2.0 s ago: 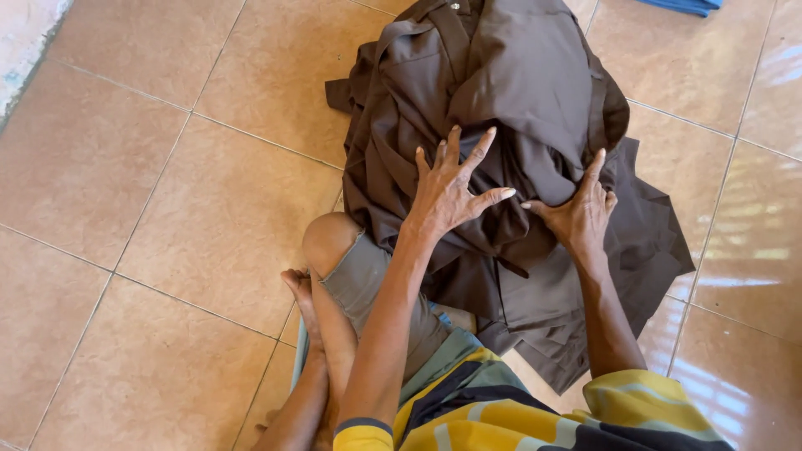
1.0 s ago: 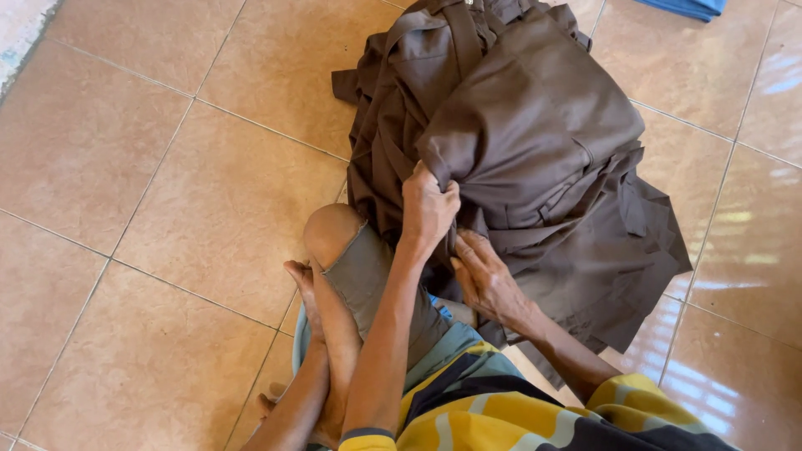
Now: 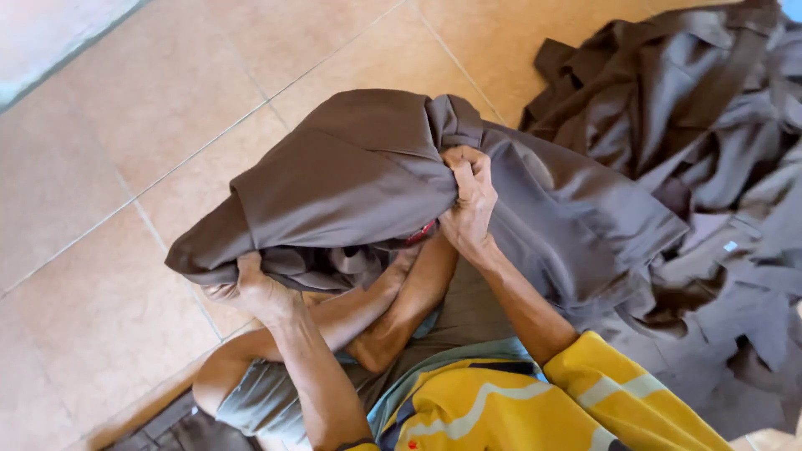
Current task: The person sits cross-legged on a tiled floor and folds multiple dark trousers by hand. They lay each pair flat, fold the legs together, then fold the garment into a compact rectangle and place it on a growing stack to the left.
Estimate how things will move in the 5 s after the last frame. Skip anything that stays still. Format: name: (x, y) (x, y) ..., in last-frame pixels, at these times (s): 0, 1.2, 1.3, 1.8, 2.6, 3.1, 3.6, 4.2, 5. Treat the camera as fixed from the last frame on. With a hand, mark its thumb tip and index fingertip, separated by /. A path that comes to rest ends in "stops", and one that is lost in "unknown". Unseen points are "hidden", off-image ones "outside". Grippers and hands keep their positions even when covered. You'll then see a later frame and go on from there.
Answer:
dark brown trousers: (407, 182) (279, 191) (250, 205) (259, 238) (278, 221) (285, 221) (298, 221) (273, 180) (301, 196)
left hand: (251, 249)/(227, 233) (282, 256)/(274, 255) (257, 259)/(253, 262) (354, 251)/(334, 236) (301, 255)/(271, 250) (324, 263)/(316, 262) (283, 251)/(264, 254) (240, 297)/(221, 285) (353, 217)/(327, 222)
right hand: (430, 177)/(439, 162) (366, 188)/(351, 180) (340, 192)/(322, 185) (382, 166)/(381, 146) (347, 169)/(358, 153) (325, 198)/(352, 146) (335, 201)/(333, 189) (381, 160)/(362, 151) (382, 234)/(394, 209)

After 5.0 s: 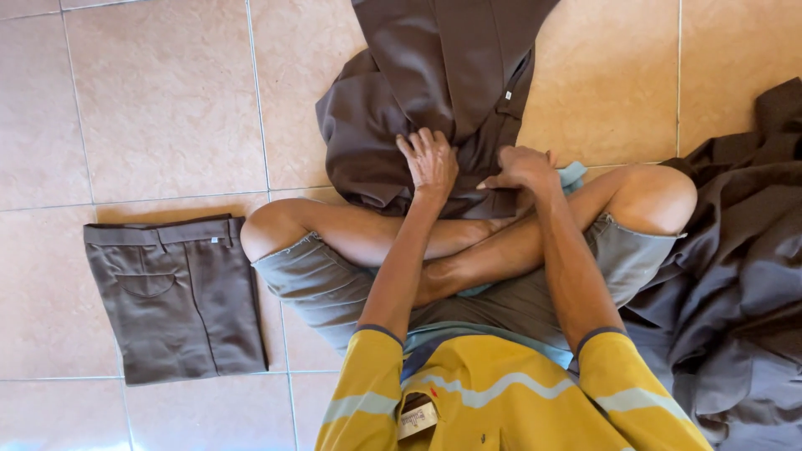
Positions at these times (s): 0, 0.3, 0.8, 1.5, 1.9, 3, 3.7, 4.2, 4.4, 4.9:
dark brown trousers: (432, 100) (428, 105) (412, 97) (416, 97) (418, 107) (415, 100) (394, 115) (416, 114) (430, 114) (415, 110)
left hand: (461, 151)/(434, 141) (367, 109)/(364, 110) (371, 122)/(353, 102) (469, 183)/(432, 127) (478, 213)/(464, 168) (445, 107)/(445, 96) (302, 123)/(301, 121) (508, 122)/(522, 102) (490, 102)/(499, 90) (490, 126)/(502, 107)
right hand: (484, 186)/(506, 166) (498, 169)/(502, 149) (482, 192)/(477, 181) (507, 138)/(523, 126) (523, 124)/(530, 118) (495, 123)/(481, 104) (521, 201)/(507, 183) (528, 150)/(530, 161) (524, 189)/(527, 151) (502, 127)/(501, 118)

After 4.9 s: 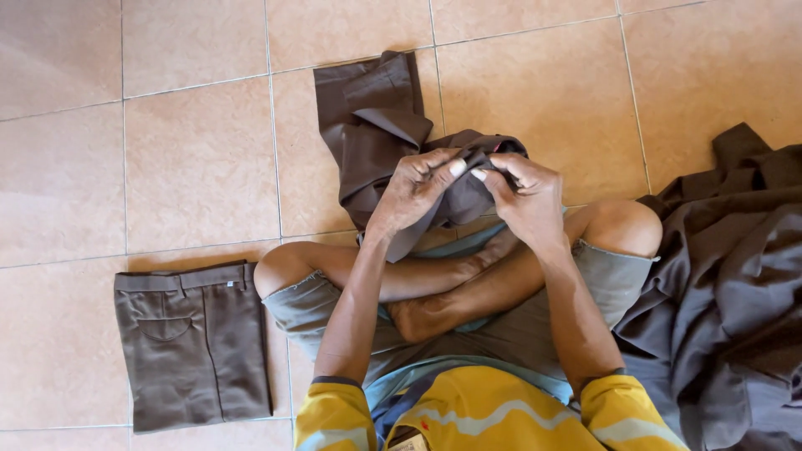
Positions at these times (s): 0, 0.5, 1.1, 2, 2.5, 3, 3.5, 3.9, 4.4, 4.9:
dark brown trousers: (407, 157) (373, 136) (438, 73) (417, 133) (408, 132) (403, 133) (400, 135) (426, 131) (390, 115) (399, 137)
left hand: (468, 166)/(477, 151) (424, 141)/(415, 134) (295, 114)/(284, 116) (268, 203)/(255, 211) (258, 205)/(256, 211) (255, 207)/(253, 220) (256, 208)/(255, 219) (288, 190)/(286, 192) (214, 134)/(206, 145) (428, 206)/(413, 174)
right hand: (481, 168)/(479, 160) (372, 250)/(358, 228) (569, 102)/(622, 76) (533, 164)/(538, 164) (487, 155)/(480, 158) (471, 165)/(475, 167) (482, 160)/(483, 161) (575, 109)/(577, 115) (520, 130)/(519, 133) (446, 181)/(447, 182)

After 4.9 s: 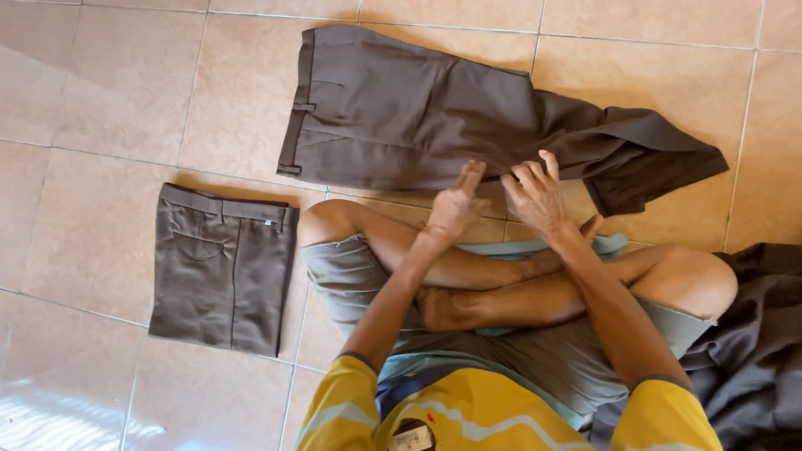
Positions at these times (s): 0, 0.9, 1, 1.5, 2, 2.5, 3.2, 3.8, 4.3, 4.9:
dark brown trousers: (470, 123) (428, 151) (427, 150) (424, 151) (427, 151) (443, 151) (455, 107) (449, 128) (446, 132) (424, 132)
left hand: (479, 200)/(474, 164) (313, 145)/(319, 137) (312, 150)/(320, 142) (308, 154)/(318, 144) (307, 155)/(316, 144) (309, 154)/(317, 141) (308, 117)/(318, 106) (418, 182)/(418, 156) (417, 148)/(412, 135) (403, 159)/(385, 129)
right hand: (507, 179)/(508, 181) (563, 176)/(560, 172) (574, 171)/(562, 167) (552, 173)/(555, 154) (574, 159)/(570, 155) (658, 143)/(653, 141) (737, 136)/(725, 145) (598, 191)/(604, 186) (619, 183)/(630, 180) (603, 175)/(610, 186)

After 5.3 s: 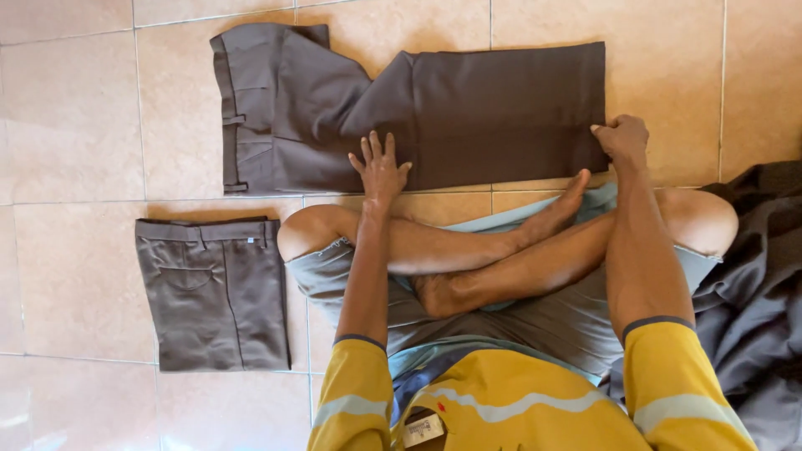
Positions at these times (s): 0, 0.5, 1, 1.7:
left hand: (406, 167)/(386, 134) (440, 196)/(442, 166) stops
right hand: (596, 125)/(604, 135) (590, 114)/(598, 105) (543, 134)/(553, 129) (556, 137)/(571, 124)

